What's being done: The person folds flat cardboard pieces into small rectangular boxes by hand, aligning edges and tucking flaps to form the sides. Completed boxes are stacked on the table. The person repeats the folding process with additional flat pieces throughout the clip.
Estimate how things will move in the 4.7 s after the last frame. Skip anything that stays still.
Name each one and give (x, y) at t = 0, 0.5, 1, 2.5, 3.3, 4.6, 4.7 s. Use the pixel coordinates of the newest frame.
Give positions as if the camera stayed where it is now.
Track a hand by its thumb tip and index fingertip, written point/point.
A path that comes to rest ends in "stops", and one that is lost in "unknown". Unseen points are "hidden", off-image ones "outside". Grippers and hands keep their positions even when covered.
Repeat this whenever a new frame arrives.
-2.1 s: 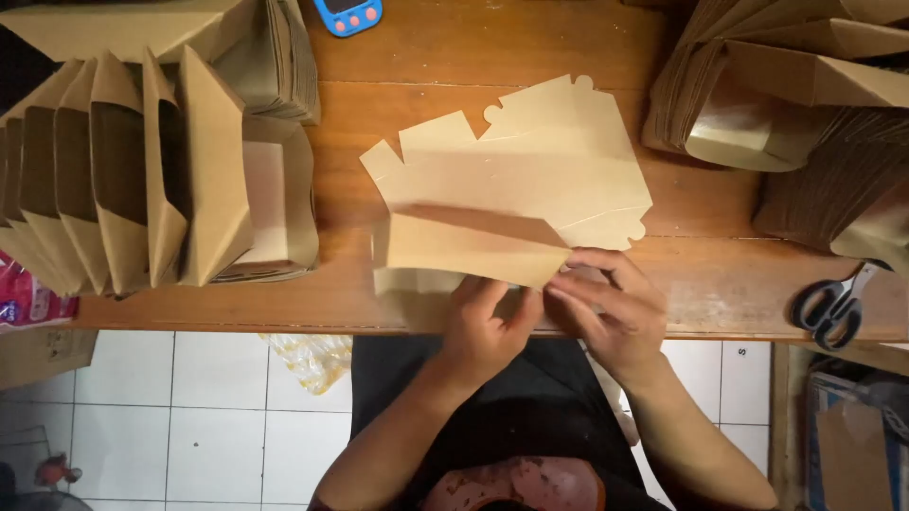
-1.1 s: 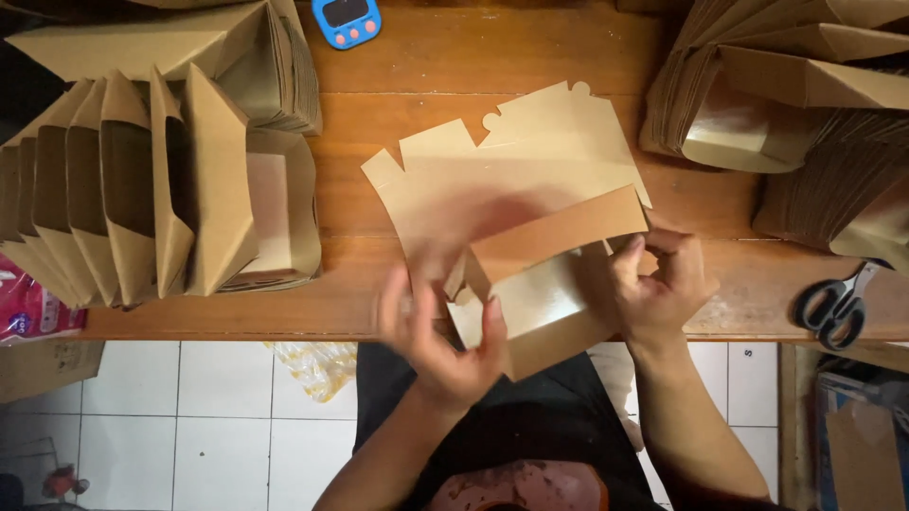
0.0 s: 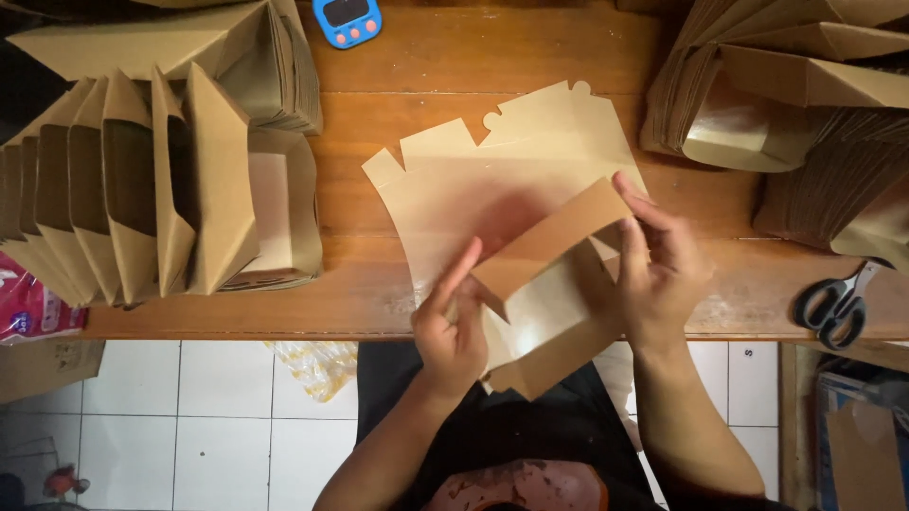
brown cardboard box with lid: (551, 284) (544, 256) (565, 251) (561, 244) (557, 241) (558, 259) (558, 268)
left hand: (473, 285)/(474, 237) (509, 296)/(499, 302) (518, 305)/(504, 298) (509, 288)/(506, 284) (507, 285)/(501, 277) (497, 278)/(487, 229) (484, 281)/(471, 223)
right hand: (629, 212)/(629, 199) (521, 306)/(531, 300) (532, 295)/(549, 293) (526, 294)/(537, 294) (522, 283)/(527, 278) (508, 284)/(512, 271) (506, 289)/(504, 274)

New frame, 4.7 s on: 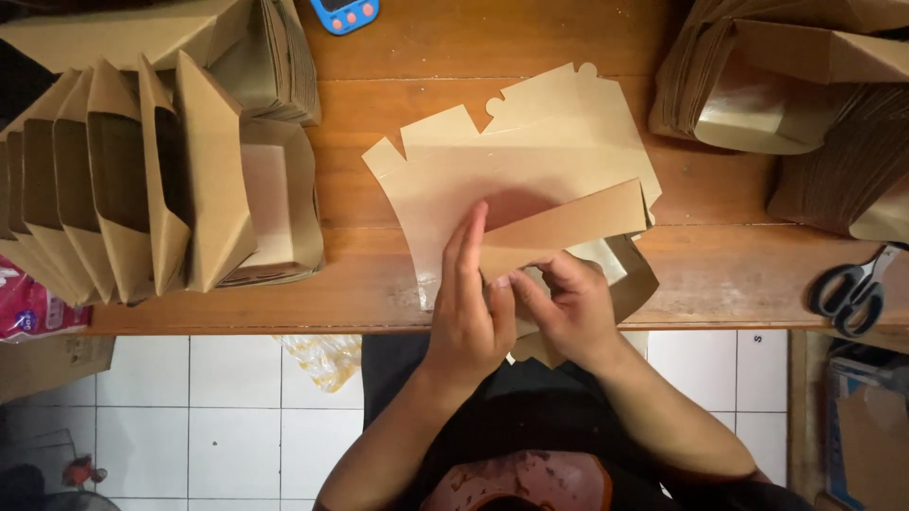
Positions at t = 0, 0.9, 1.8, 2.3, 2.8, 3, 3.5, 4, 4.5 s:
brown cardboard box with lid: (568, 258) (551, 283) (476, 206) (474, 235) (465, 215) (456, 211) (454, 220) (453, 227) (450, 230)
left hand: (491, 273)/(478, 213) (476, 253)/(467, 204) (543, 371)/(519, 283) (530, 286)/(515, 251) (524, 234)/(523, 209) (517, 235)/(519, 240) (503, 249)/(512, 250) (491, 261)/(500, 264) (505, 254)/(507, 249)
right hand: (513, 280)/(511, 264) (639, 205)/(633, 169) (588, 259)/(587, 257) (561, 279)/(604, 249) (554, 259)/(544, 239) (554, 263)/(540, 241) (575, 261)/(539, 248) (538, 278)/(538, 261) (538, 280)/(533, 258)

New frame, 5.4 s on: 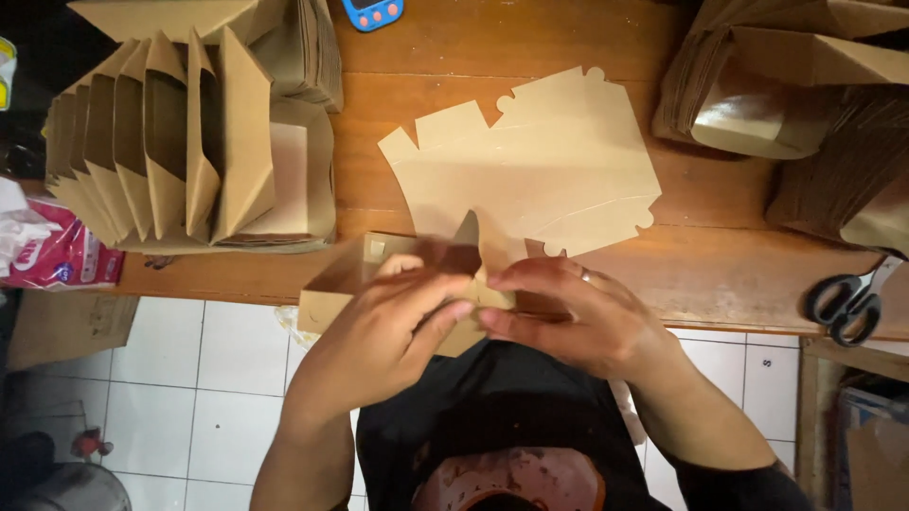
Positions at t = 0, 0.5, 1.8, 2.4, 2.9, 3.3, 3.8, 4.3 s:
brown cardboard box with lid: (419, 284) (401, 274) (449, 296) (465, 310) (482, 278) (482, 270) (472, 218) (481, 254)
left hand: (466, 308)/(478, 299) (462, 271)/(464, 291) (420, 298)/(427, 284) (486, 317)/(477, 342) (506, 283)/(503, 302) (518, 266)/(489, 314) (521, 256)/(510, 269) (429, 245)/(445, 246)
right hand: (496, 332)/(500, 284) (479, 316)/(477, 300) (518, 370)/(490, 325) (490, 304)/(506, 280) (517, 257)/(528, 232) (514, 246)/(503, 226) (546, 229)/(573, 136) (552, 250)/(555, 200)

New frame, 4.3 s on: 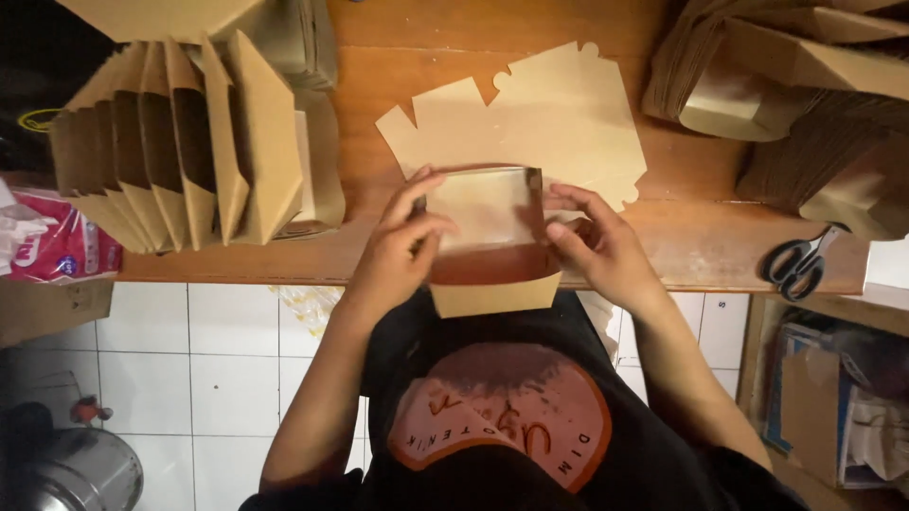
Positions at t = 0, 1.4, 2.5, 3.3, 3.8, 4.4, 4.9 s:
brown cardboard box with lid: (487, 238) (491, 237) (491, 249) (538, 235) (545, 265) (552, 252) (553, 220)
left hand: (438, 231)/(455, 233) (449, 208)/(455, 180) (449, 212)/(462, 187) (471, 238)/(492, 193) (476, 260)/(499, 234) (482, 256)/(503, 224) (516, 228)/(485, 215)
right hand: (552, 233)/(555, 186) (524, 200)/(516, 169) (528, 233)/(532, 174) (596, 248)/(575, 219) (602, 258)/(575, 249) (597, 272)/(585, 259) (580, 248)/(597, 228)

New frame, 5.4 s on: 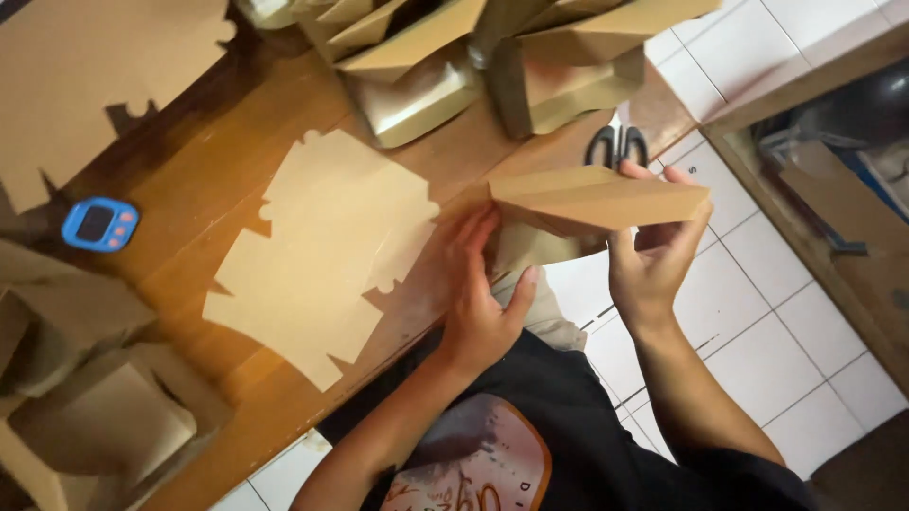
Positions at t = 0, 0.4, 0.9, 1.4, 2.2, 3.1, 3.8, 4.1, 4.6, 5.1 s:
brown cardboard box with lid: (582, 216) (547, 153) (551, 76) (548, 70) (537, 82) hidden hidden hidden hidden hidden
flat die-cut cardboard blank: (324, 255) (324, 255) (324, 255) (324, 255) (324, 255) (381, 228) (352, 242) (351, 243) (357, 235) (367, 232)
left hand: (533, 269)/(494, 214) (520, 201)/(479, 156) (477, 125)/(477, 79) (479, 123)/(474, 72) (464, 128)/(460, 76) (408, 334)/(381, 299) (374, 321)/(373, 322) (394, 328)/(375, 312) (374, 323)/(362, 300) (421, 318)/(377, 288)
right hand: (614, 205)/(675, 166) (579, 182)/(624, 114) (591, 134)/(606, 61) (588, 133)/(599, 52) (574, 123)/(573, 68) (409, 315)/(401, 287) (391, 318)/(382, 310) (381, 320)/(376, 315) (394, 295)/(392, 289) (408, 279)/(388, 224)

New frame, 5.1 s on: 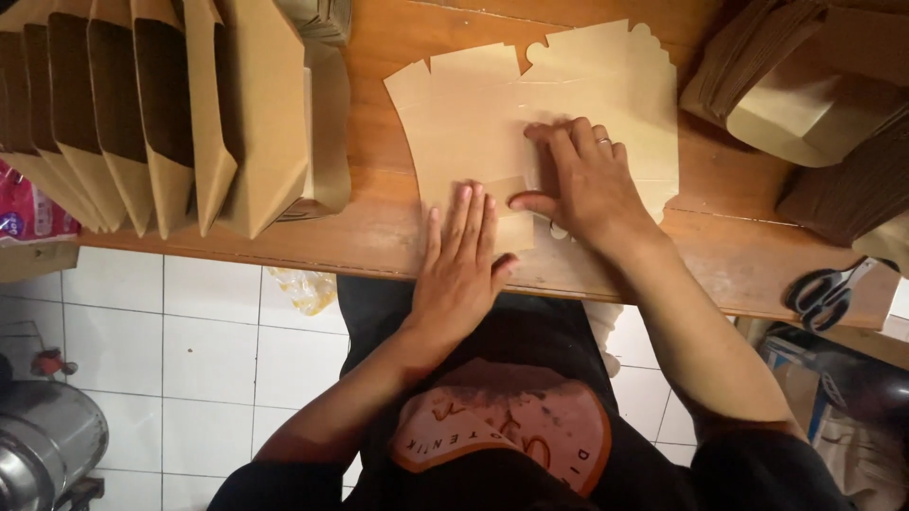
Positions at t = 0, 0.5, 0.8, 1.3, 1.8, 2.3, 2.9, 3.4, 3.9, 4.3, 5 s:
left hand: (515, 256)/(493, 201) (498, 253)/(486, 211) (497, 247)/(485, 210) (489, 211)/(479, 187) (491, 189)/(474, 112) (433, 126)/(422, 61) (427, 127)/(427, 60) (450, 131)/(439, 109) (447, 177)/(438, 121) (429, 266)/(435, 230) (433, 224)/(433, 201)
right hand: (517, 206)/(532, 134) (481, 112)/(498, 33) (481, 112)/(500, 65) (472, 156)/(470, 105) (482, 164)/(478, 107) (451, 230)/(474, 106) (465, 221)/(473, 116) stops

